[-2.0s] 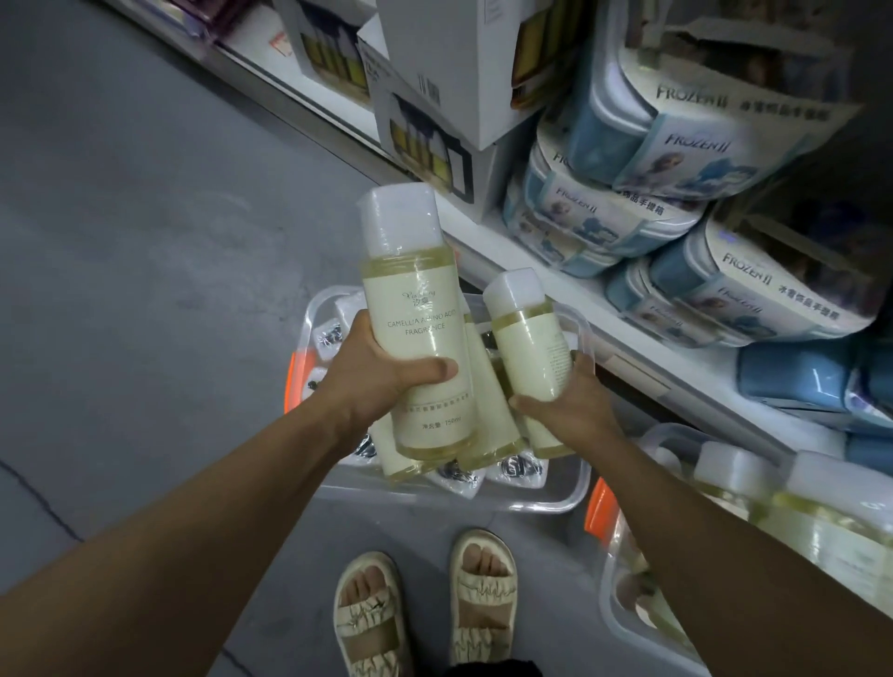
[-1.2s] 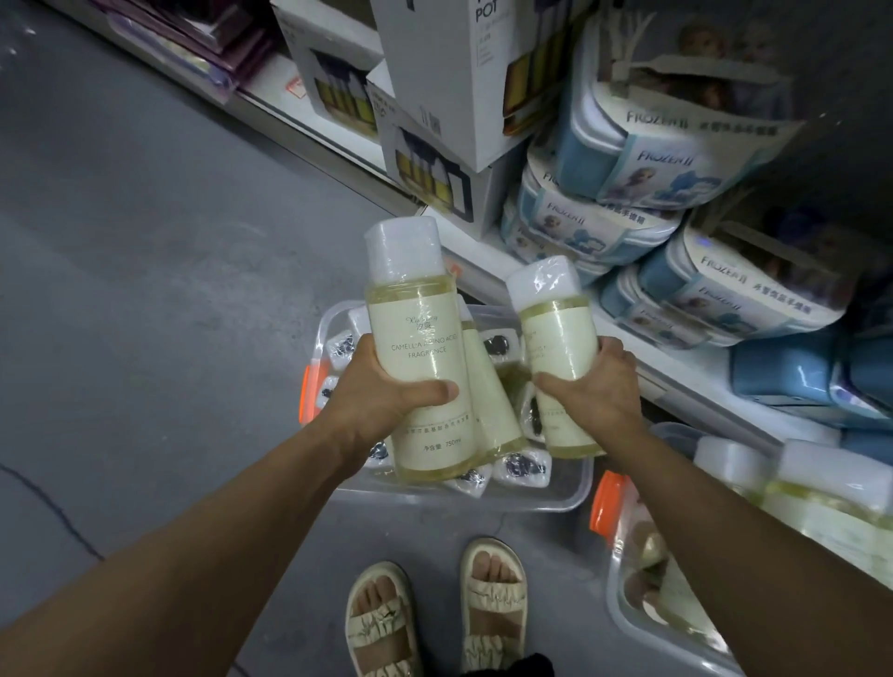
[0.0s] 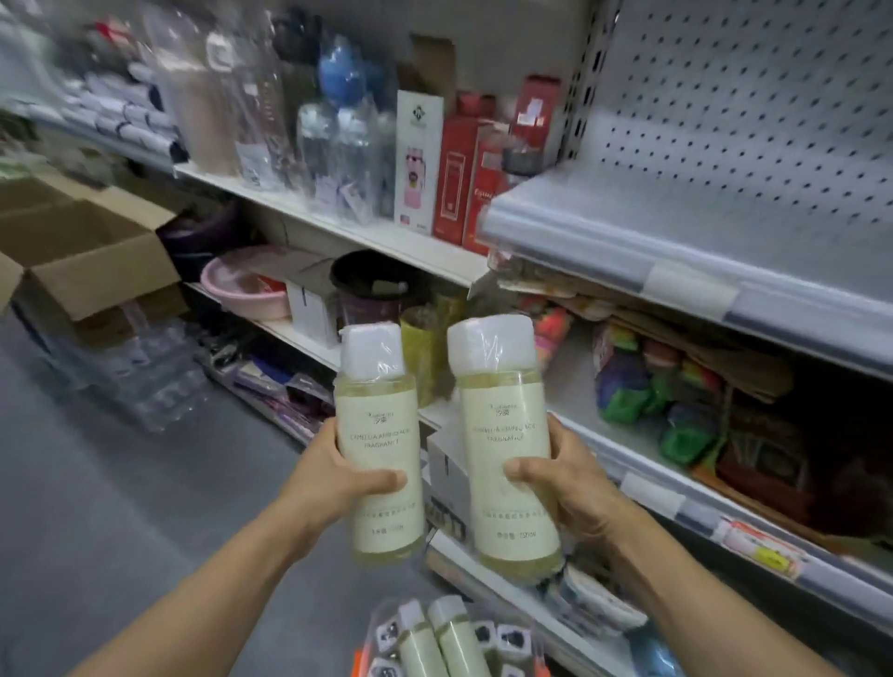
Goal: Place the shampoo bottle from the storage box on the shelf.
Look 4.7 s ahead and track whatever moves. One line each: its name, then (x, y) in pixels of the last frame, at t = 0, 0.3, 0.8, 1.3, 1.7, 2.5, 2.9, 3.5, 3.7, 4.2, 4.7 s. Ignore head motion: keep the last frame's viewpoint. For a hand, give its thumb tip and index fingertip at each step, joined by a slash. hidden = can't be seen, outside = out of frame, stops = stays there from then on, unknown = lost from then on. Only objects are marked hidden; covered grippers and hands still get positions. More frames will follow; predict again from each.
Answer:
yellow shampoo bottle with white cap: (380, 444) (405, 316) (548, 106) (669, 60) (628, 77) (613, 88) (598, 86) (589, 85) (589, 85) hidden hidden
yellow shampoo bottle with white cap: (507, 447) (573, 360) (743, 190) (828, 147) (767, 137) (673, 97) (626, 111) (605, 125) (608, 126) (611, 123) (612, 117)
left hand: (412, 489)/(381, 430) (431, 373)/(402, 310) (572, 182)/(528, 120) (663, 132)/(651, 73) (617, 140)/(625, 98) (610, 144)/(618, 116) (599, 151)/(605, 103) (532, 160)/(549, 118) (526, 164)/(545, 129) (526, 166)/(547, 137) (522, 165)/(539, 139)
right hand: (502, 476)/(498, 419) (562, 384)/(560, 323) (779, 201)/(743, 146) (861, 160)/(826, 110) (760, 144)/(775, 105) (638, 103)/(685, 73) (597, 108)/(635, 87) (559, 160)/(618, 129) (565, 170)/(614, 145) stops

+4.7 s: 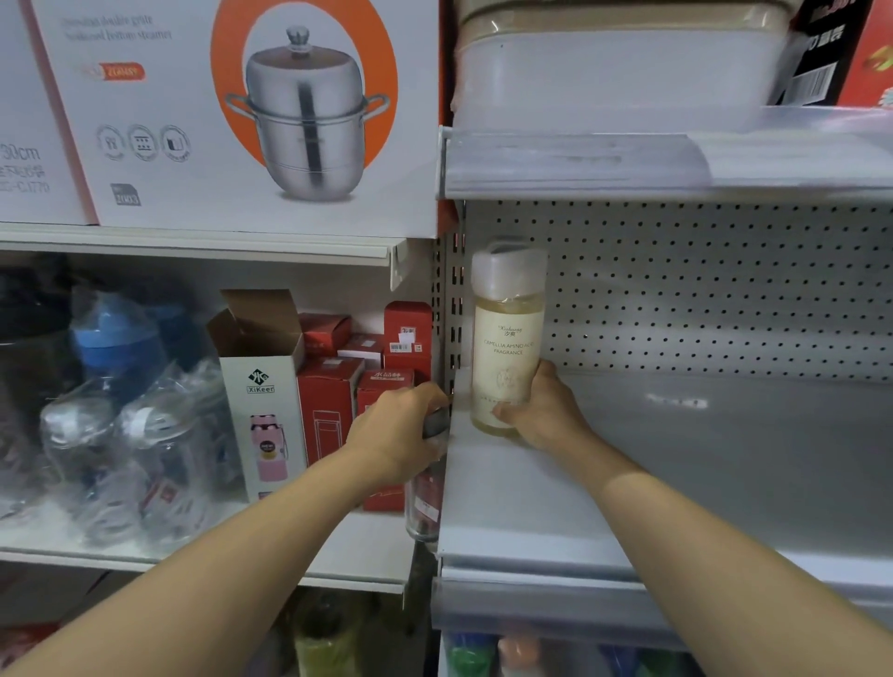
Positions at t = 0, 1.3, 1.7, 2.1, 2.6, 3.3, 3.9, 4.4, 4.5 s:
left hand: (439, 440)/(445, 396) outside outside outside outside outside outside outside outside
right hand: (489, 416)/(526, 373) outside/(536, 664) outside outside outside outside outside outside outside

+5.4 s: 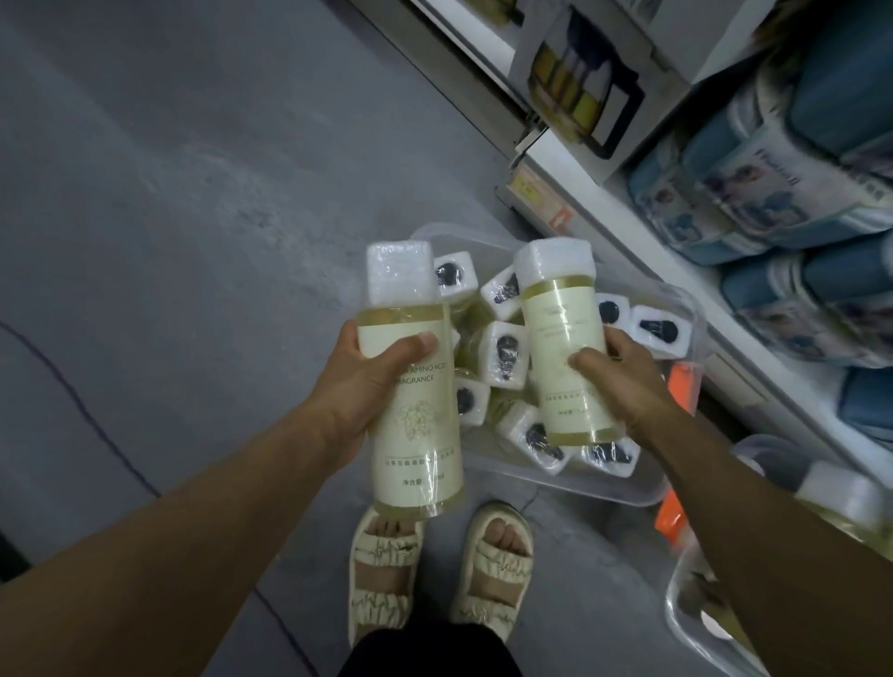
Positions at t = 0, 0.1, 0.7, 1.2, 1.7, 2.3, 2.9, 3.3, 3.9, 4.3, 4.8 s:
yellow shampoo bottle with white cap: (410, 380) (419, 379) (444, 365) hidden hidden hidden hidden hidden hidden hidden hidden
yellow shampoo bottle with white cap: (569, 343) (578, 343) (607, 349) hidden hidden hidden hidden hidden hidden hidden hidden
left hand: (436, 345)/(405, 323) (446, 342)/(411, 322) (473, 318)/(423, 288) unknown
right hand: (567, 358)/(579, 328) (570, 360)/(596, 322) (558, 381)/(621, 326) unknown

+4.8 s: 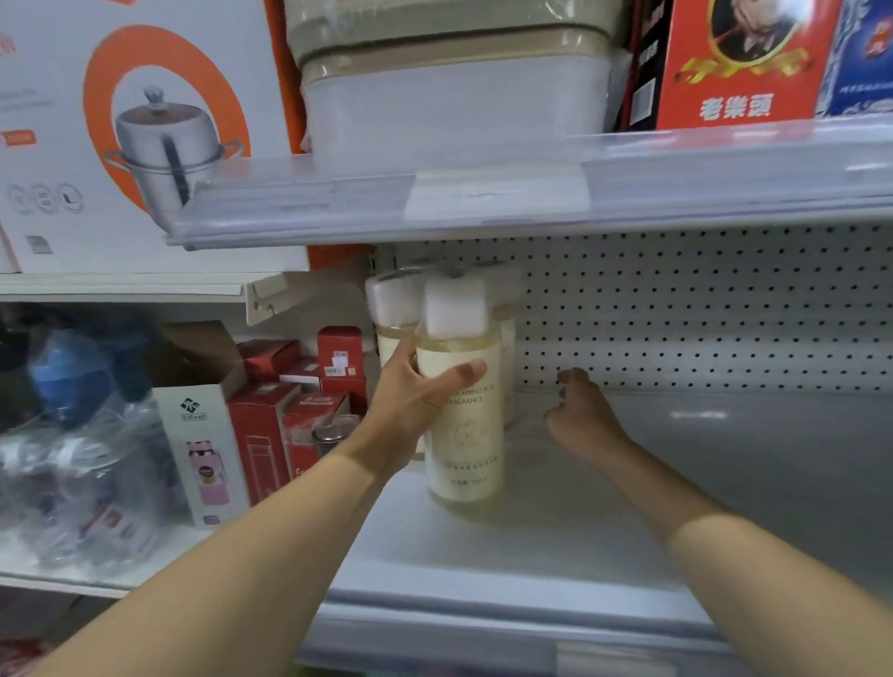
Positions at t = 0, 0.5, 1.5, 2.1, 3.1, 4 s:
yellow shampoo bottle with white cap: (462, 395) (483, 386) (483, 369) (485, 370) (485, 370) hidden
left hand: (485, 369)/(459, 333) (506, 382)/(481, 341) (386, 470)/(380, 438) (358, 519)/(342, 484) outside outside
right hand: (554, 412)/(560, 372) (529, 455)/(533, 407) (457, 442)/(511, 407) (454, 478)/(495, 423) outside outside

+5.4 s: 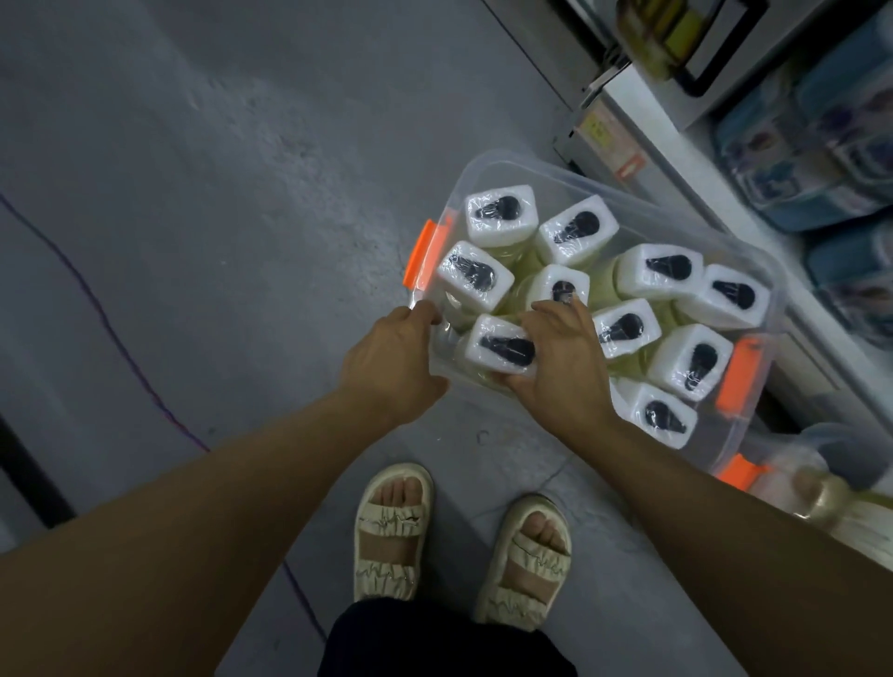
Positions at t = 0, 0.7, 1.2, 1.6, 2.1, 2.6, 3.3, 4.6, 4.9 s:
yellow shampoo bottle with white cap: (498, 349) (719, 168) (585, 228) (484, 282) (477, 291) (555, 217) hidden hidden hidden
yellow shampoo bottle with white cap: (588, 393) (588, 393) (588, 393) (563, 379) (563, 376) (753, 357) hidden hidden hidden
left hand: (447, 379)/(435, 315) (580, 340)/(553, 176) (598, 339)/(543, 211) (513, 349)/(456, 273) (502, 352)/(453, 278) (579, 313)/(506, 194) unknown
right hand: (492, 374)/(517, 341) (887, 43)/(829, 43) (739, 69)/(654, 136) (559, 401)/(605, 370) (553, 391)/(600, 369) (765, 355)/(836, 324) unknown

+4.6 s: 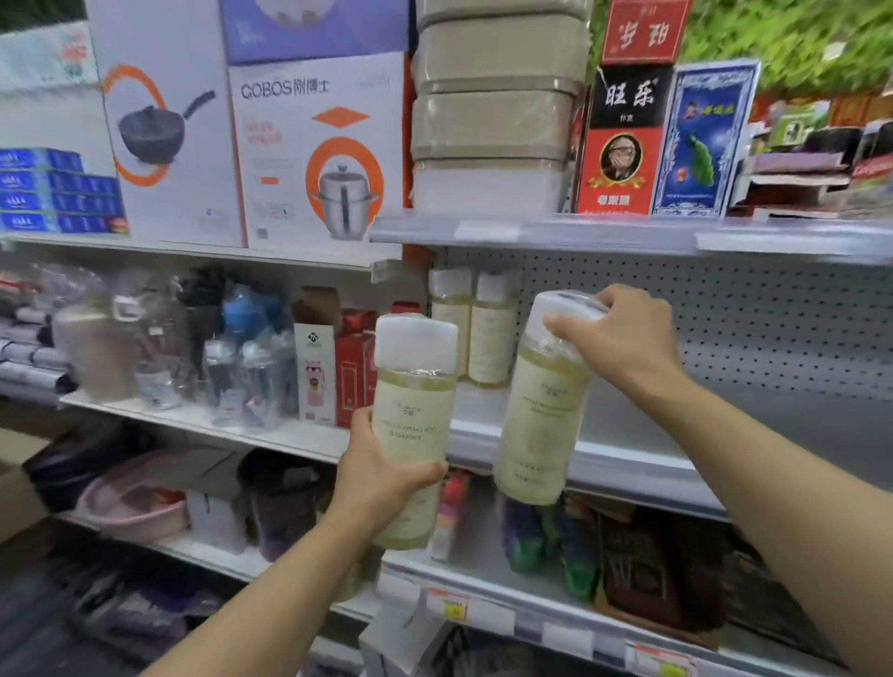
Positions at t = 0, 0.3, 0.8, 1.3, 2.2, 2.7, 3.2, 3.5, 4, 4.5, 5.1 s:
yellow shampoo bottle with white cap: (410, 430) (429, 370) (463, 350) (468, 345) (478, 337) (496, 338) (537, 342) (536, 341) (534, 335) stops
yellow shampoo bottle with white cap: (547, 399) (552, 358) (550, 352) (549, 350) (537, 324) (541, 321) (555, 310) (563, 303) stops
left hand: (446, 468)/(394, 410) (461, 398)/(416, 355) (494, 378)/(449, 339) (497, 375)/(458, 339) (501, 361)/(466, 332) (517, 363)/(483, 337) (558, 366)/(526, 339) (561, 368)/(518, 341) (554, 366)/(513, 346) (553, 363)/(514, 346) (535, 377)/(508, 354)
right hand: (549, 313)/(580, 315) (552, 292)/(586, 284) (542, 292)/(567, 288) (514, 390)/(542, 380) (516, 356)/(552, 348) (525, 362)/(562, 343) (568, 381)/(587, 358) (569, 384)/(586, 360) (569, 385)/(588, 363) (567, 384)/(585, 364) (571, 394)/(588, 369)

